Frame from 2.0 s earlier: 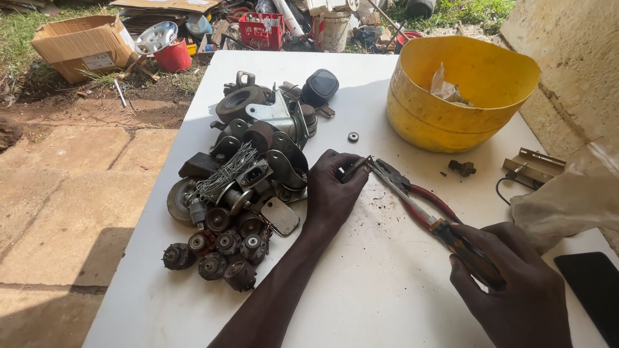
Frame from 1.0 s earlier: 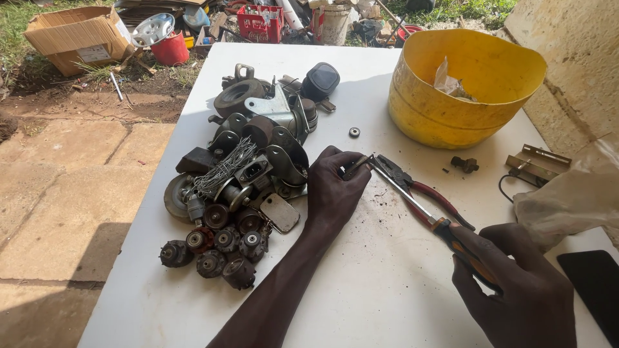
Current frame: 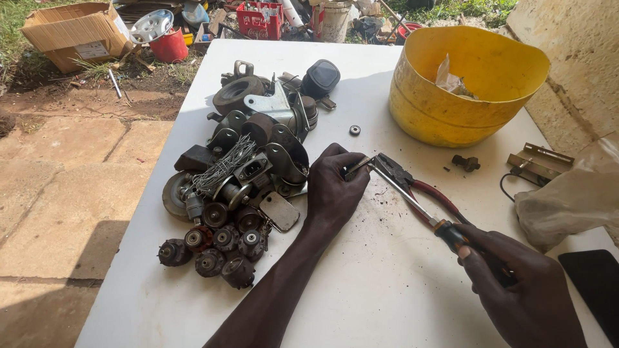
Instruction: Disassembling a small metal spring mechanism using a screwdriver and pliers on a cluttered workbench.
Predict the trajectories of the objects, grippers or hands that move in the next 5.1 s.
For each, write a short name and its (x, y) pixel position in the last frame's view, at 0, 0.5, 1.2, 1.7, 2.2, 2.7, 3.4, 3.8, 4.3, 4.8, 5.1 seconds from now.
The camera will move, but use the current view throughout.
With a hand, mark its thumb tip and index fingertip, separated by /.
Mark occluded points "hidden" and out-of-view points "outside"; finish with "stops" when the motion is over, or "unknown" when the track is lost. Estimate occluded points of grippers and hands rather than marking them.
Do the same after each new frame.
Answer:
left hand: (368, 166)/(369, 159) (365, 166)/(371, 160) (365, 166)/(369, 159) (363, 168)/(369, 159) (362, 168)/(369, 162) (363, 170)/(369, 163) (363, 170)/(368, 164) (362, 167)/(366, 161) (365, 167)/(368, 168) (364, 170)/(368, 169) (362, 170)/(365, 177)
right hand: (464, 254)/(453, 226) (474, 238)/(464, 236) (454, 258)/(460, 244) (455, 258)/(459, 233) (457, 258)/(457, 228) (449, 254)/(467, 251) (466, 231)/(457, 265) (454, 254)/(450, 225) (463, 249)/(459, 218) (442, 251)/(444, 229) (443, 250)/(440, 232)

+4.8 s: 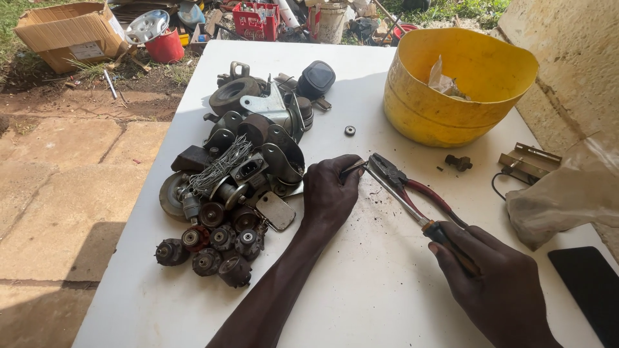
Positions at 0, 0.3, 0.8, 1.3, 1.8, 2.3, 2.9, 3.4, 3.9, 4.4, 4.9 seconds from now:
screwdriver with black and orange handle: (431, 229) (433, 230) (434, 225) (412, 225) stops
small flat metal spring mechanism: (352, 168) (355, 168) (354, 162) (347, 159) (359, 170) (360, 164) (366, 159) (369, 159) (377, 161) stops
tiny dark metal pin: (439, 168) (439, 168) (439, 168) (439, 168) (439, 168) (438, 169) (428, 166) (395, 155) hidden hidden hidden
left hand: (359, 169)/(364, 168) (358, 169)/(361, 176) (360, 165)/(361, 151) (358, 161)/(358, 148) (353, 151)/(364, 170) (349, 156)/(366, 144) (353, 165)/(364, 134) (356, 170)/(372, 141) (370, 175)/(378, 150) (376, 176)/(382, 153) (377, 174)/(383, 153)
right hand: (436, 247)/(438, 226) (437, 247)/(434, 229) (436, 239)/(429, 225) (424, 248)/(418, 226) (453, 190)/(448, 180) (449, 168)/(445, 172) (430, 173)/(434, 174) (397, 158)/(397, 152) (395, 165)/(402, 162) (393, 170)/(392, 169) (392, 165)/(399, 157)

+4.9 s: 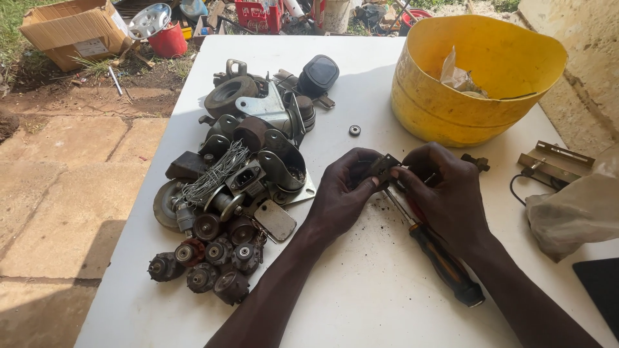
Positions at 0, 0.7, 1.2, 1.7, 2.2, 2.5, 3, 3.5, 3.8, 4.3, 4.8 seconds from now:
screwdriver with black and orange handle: (419, 232) (419, 232) (419, 232) (419, 232) (419, 232) (419, 232) (419, 232) (419, 232) (417, 233) (449, 251) (430, 246)
small flat metal spring mechanism: (383, 170) (382, 172) (383, 172) (379, 167) (382, 169) (380, 168) (380, 170) (370, 162) (359, 162) (354, 163) (347, 166)
left hand: (379, 180)/(387, 158) (377, 181)/(387, 159) (380, 181)/(388, 158) (379, 178)/(382, 148) (383, 184)/(389, 153) (381, 183)/(387, 152) (383, 183)/(389, 154) (371, 171)/(371, 154) (365, 167)/(360, 154) (361, 164)/(360, 149) (364, 165)/(366, 155)
right hand: (396, 171)/(403, 162) (394, 174)/(388, 166) (398, 168)/(387, 163) (402, 167)/(392, 168) (393, 167)/(398, 169) (391, 161)/(403, 174) (391, 167)/(395, 171) (430, 196)/(434, 195) (423, 259)/(429, 239) (465, 279)/(460, 266) (445, 280)/(438, 251)

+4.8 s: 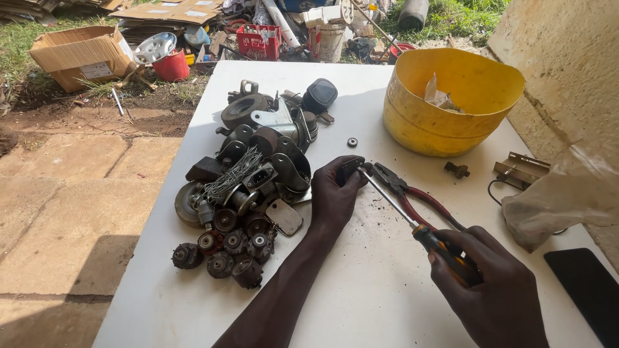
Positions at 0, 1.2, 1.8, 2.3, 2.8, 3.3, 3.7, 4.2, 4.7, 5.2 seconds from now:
screwdriver with black and orange handle: (423, 234) (425, 232) (424, 232) (429, 229) (429, 236) (424, 237) (428, 242) (465, 204) (454, 202) (468, 200)
small flat metal spring mechanism: (349, 170) (351, 171) (351, 170) (354, 169) (354, 176) (355, 173) (359, 174) (350, 171) (352, 168) (359, 178)
left hand: (364, 169)/(365, 160) (359, 171)/(362, 158) (357, 173)/(364, 164) (358, 173)/(368, 162) (359, 179)/(371, 176) (356, 179)/(370, 172) (360, 181)/(375, 175) (357, 175)/(364, 169) (367, 164)/(372, 165) (338, 145)/(369, 150)
right hand: (436, 261)/(429, 237) (423, 250)/(438, 246) (425, 257)/(430, 234) (437, 253)/(435, 223) (435, 254)/(436, 225) (431, 253)/(433, 229) (433, 261)/(432, 237) (472, 222)/(470, 216) (457, 207)/(463, 185) (384, 198)/(381, 169)

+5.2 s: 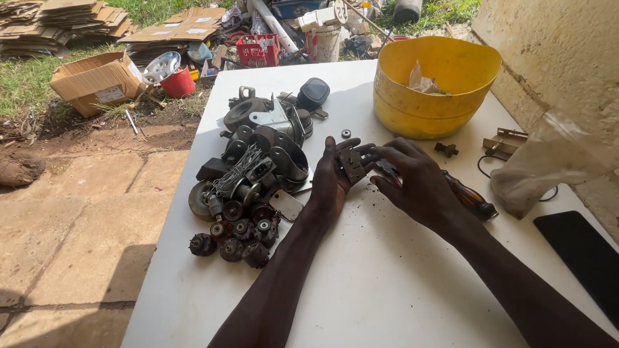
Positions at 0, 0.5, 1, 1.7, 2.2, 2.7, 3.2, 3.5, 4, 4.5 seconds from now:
small flat metal spring mechanism: (352, 164) (360, 159) (367, 151) (384, 151) (381, 155) (377, 151) (380, 152) (376, 153) (387, 142) (360, 152)
left hand: (328, 136)/(359, 139) (335, 136)/(365, 132) (356, 152)/(366, 132) (371, 153)/(376, 138) (381, 165)/(379, 142) (382, 160)/(370, 132) (381, 163)/(373, 140) (380, 162)/(371, 142) (361, 149)/(363, 134) (366, 158)/(364, 144)
right hand: (374, 180)/(369, 154) (364, 178)/(361, 149) (372, 161)/(365, 144) (396, 150)/(385, 145) (393, 155)/(385, 151) (388, 162)/(382, 146) (393, 167)/(383, 143) (400, 156)/(385, 146) (395, 153)/(402, 140) (392, 155)/(387, 148)

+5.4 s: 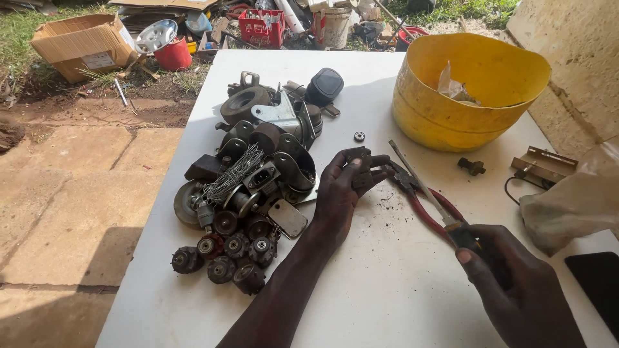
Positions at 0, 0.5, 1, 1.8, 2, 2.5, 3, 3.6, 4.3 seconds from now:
screwdriver with black and orange handle: (458, 233) (431, 243) (430, 241) (434, 241) (435, 241) (439, 235) (451, 181) (461, 179) (461, 179)
small flat metal spring mechanism: (359, 166) (353, 164) (357, 167) (359, 168) (361, 169) (360, 167) (355, 172) (367, 175) (390, 177)
left hand: (360, 161)/(368, 157) (363, 168)/(366, 157) (365, 170)/(375, 164) (363, 174)/(375, 170) (365, 175)/(375, 172) (367, 173)/(374, 168) (346, 160)/(363, 147) (345, 152)/(369, 137) (379, 167)/(394, 162)
right hand: (463, 255)/(454, 240) (439, 268)/(427, 247) (442, 262)/(427, 243) (443, 260)/(429, 245) (444, 258)/(426, 244) (448, 249)/(425, 248) (471, 204)/(469, 182) (371, 203)/(379, 144) (383, 200)/(405, 141)

